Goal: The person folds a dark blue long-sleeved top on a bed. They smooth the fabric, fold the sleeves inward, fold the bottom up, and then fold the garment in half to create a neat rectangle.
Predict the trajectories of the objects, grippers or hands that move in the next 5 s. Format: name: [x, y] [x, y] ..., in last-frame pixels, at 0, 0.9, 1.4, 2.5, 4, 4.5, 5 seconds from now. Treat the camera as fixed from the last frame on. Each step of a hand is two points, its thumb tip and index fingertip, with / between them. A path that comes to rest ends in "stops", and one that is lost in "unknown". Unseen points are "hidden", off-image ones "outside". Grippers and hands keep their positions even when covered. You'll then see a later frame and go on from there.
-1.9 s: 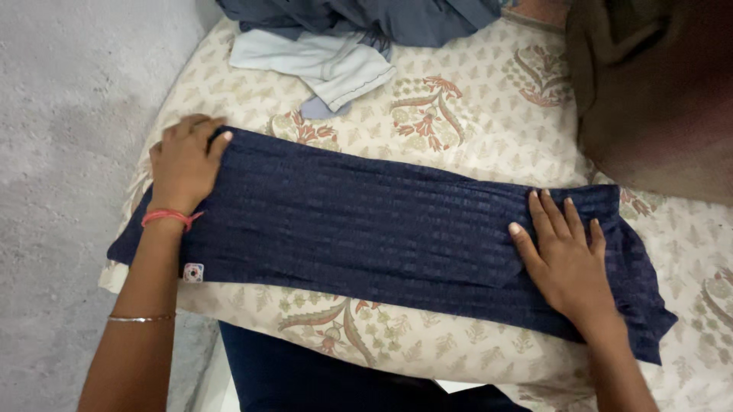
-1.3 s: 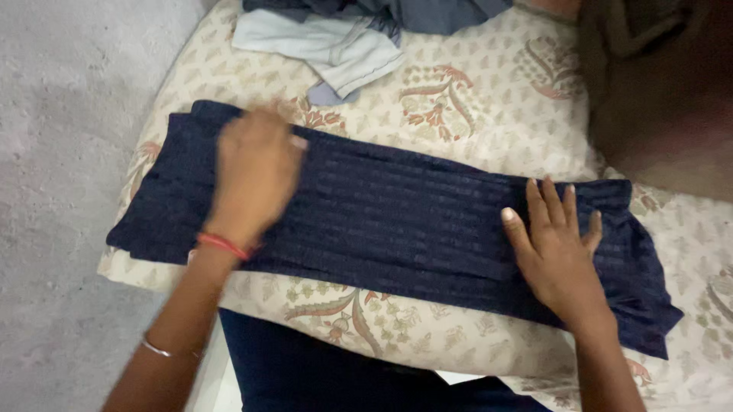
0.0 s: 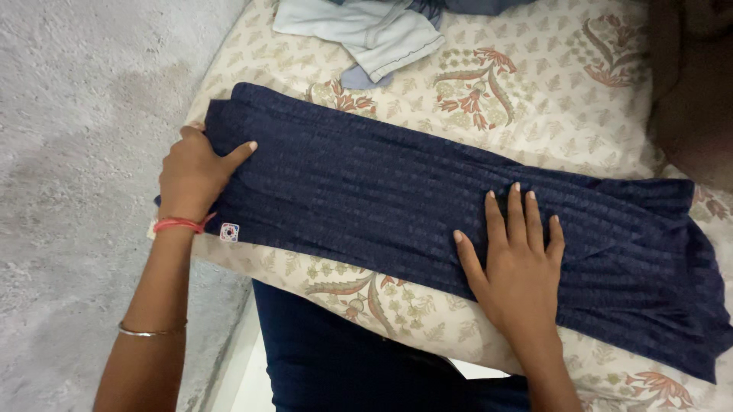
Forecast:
dark blue long-sleeved top: [429, 212] [449, 217] [494, 236] [467, 229] [478, 220] [486, 229] [488, 225]
left hand: [254, 149]/[200, 134] [285, 140]/[251, 101] [451, 168]/[438, 137] [338, 172]/[319, 156] [424, 183]/[417, 138] [403, 190]/[394, 147] [372, 175]/[349, 133]
right hand: [460, 236]/[495, 196] [457, 234]/[493, 194] [465, 235]/[498, 193] [362, 124]/[375, 110] [392, 197]/[410, 145] [436, 199]/[481, 163] [396, 217]/[436, 170]

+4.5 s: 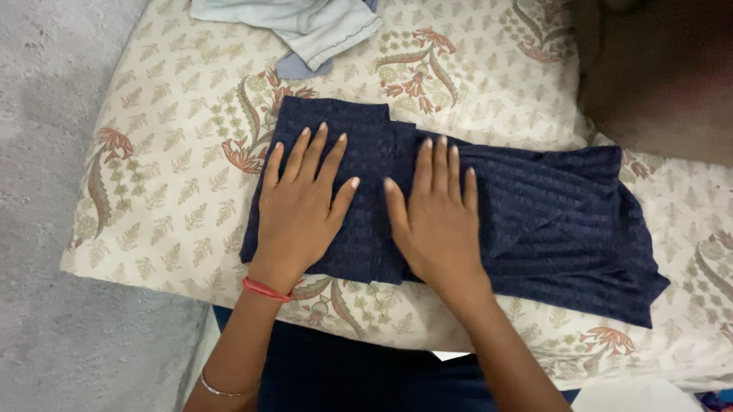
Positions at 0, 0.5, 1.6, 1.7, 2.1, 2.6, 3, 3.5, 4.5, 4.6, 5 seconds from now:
dark blue long-sleeved top: [441, 212] [442, 208] [417, 201] [393, 193] [432, 203] [448, 208] [449, 205] [445, 208] [468, 200] [482, 196] [571, 198]
left hand: [355, 182]/[340, 138] [320, 169]/[289, 127] [300, 169]/[300, 109] [273, 168]/[279, 91] [388, 205]/[380, 140] [395, 178]/[394, 123] [413, 200]/[407, 145] [386, 181]/[373, 134] [389, 152]/[415, 135] [427, 162]/[438, 131] [552, 188]/[572, 130]
right hand: [389, 187]/[429, 145] [350, 211]/[385, 158] [327, 208]/[353, 148] [307, 214]/[331, 148] [425, 178]/[382, 169] [439, 184]/[414, 183] [395, 202]/[429, 151] [410, 202]/[437, 156] [482, 180]/[470, 145] [523, 175]/[479, 152] [579, 204]/[539, 166]

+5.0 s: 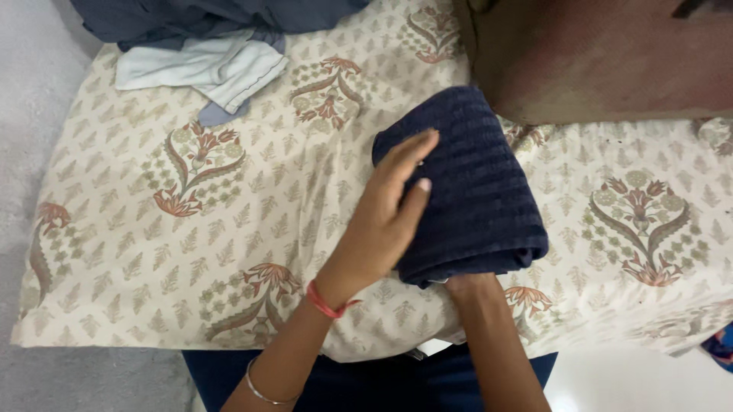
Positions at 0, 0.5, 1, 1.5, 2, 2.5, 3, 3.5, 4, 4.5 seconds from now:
dark blue long-sleeved top: [464, 189] [464, 191] [460, 200] [461, 201] [341, 165] [356, 168] [360, 181] [357, 175] stops
left hand: [429, 182]/[435, 132] [488, 215]/[460, 155] [464, 210]/[441, 158] [415, 185]/[397, 167] [268, 86]/[313, 97] [308, 101]/[330, 108] [316, 124]/[318, 129] [303, 123]/[305, 135] [301, 153]/[307, 155] [283, 159]/[271, 192]
right hand: [481, 193]/[445, 166] [537, 198]/[499, 180] [484, 195]/[519, 178] [494, 189]/[503, 183] [335, 218]/[342, 220] [402, 86]/[418, 100] [426, 109]/[422, 126] [410, 112]/[418, 138] [422, 135]/[439, 153] [416, 129]/[425, 158]

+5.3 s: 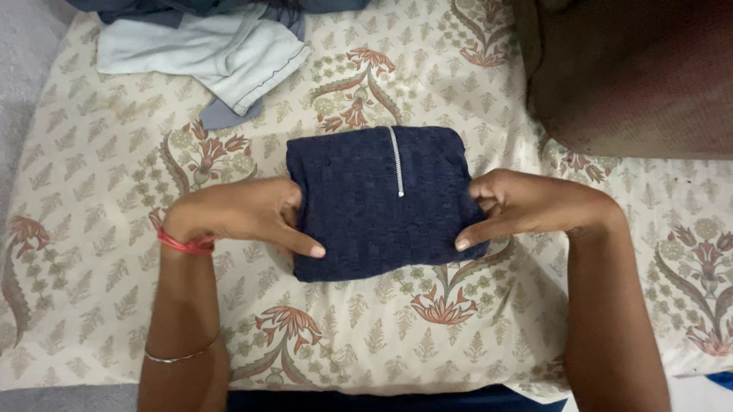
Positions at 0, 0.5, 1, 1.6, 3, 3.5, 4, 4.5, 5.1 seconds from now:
dark blue long-sleeved top: [384, 203] [394, 203] [384, 205] [394, 212] [388, 168] [387, 163] [379, 161] [383, 164] [391, 160]
left hand: [307, 249]/[269, 233] [310, 190]/[287, 223] [391, 225]/[349, 136] [339, 180]/[295, 173] [363, 163]/[353, 102] [372, 163]/[336, 111] [377, 165]/[376, 108] [365, 149]/[332, 101] [392, 171]/[366, 109]
right hand: [462, 243]/[472, 230] [477, 194]/[478, 206] [398, 195]/[431, 126] [416, 183]/[454, 165] [426, 150]/[447, 94] [406, 161]/[449, 113] [396, 168]/[413, 110] [401, 163]/[421, 113] [396, 177]/[418, 122]

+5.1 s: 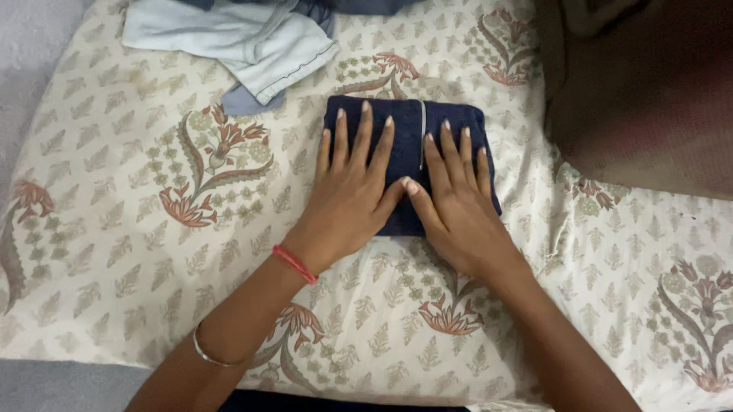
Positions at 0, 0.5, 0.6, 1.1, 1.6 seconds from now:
dark blue long-sleeved top: [407, 167] [400, 176] [403, 177] [413, 165] [478, 95]
left hand: [406, 178]/[387, 115] [362, 160]/[311, 136] [366, 160]/[322, 136] [373, 140]/[370, 140] [425, 61]/[412, 26]
right hand: [411, 184]/[435, 133] [443, 170]/[490, 142] [446, 164]/[487, 144] [458, 152]/[473, 130] [550, 103]/[573, 65]

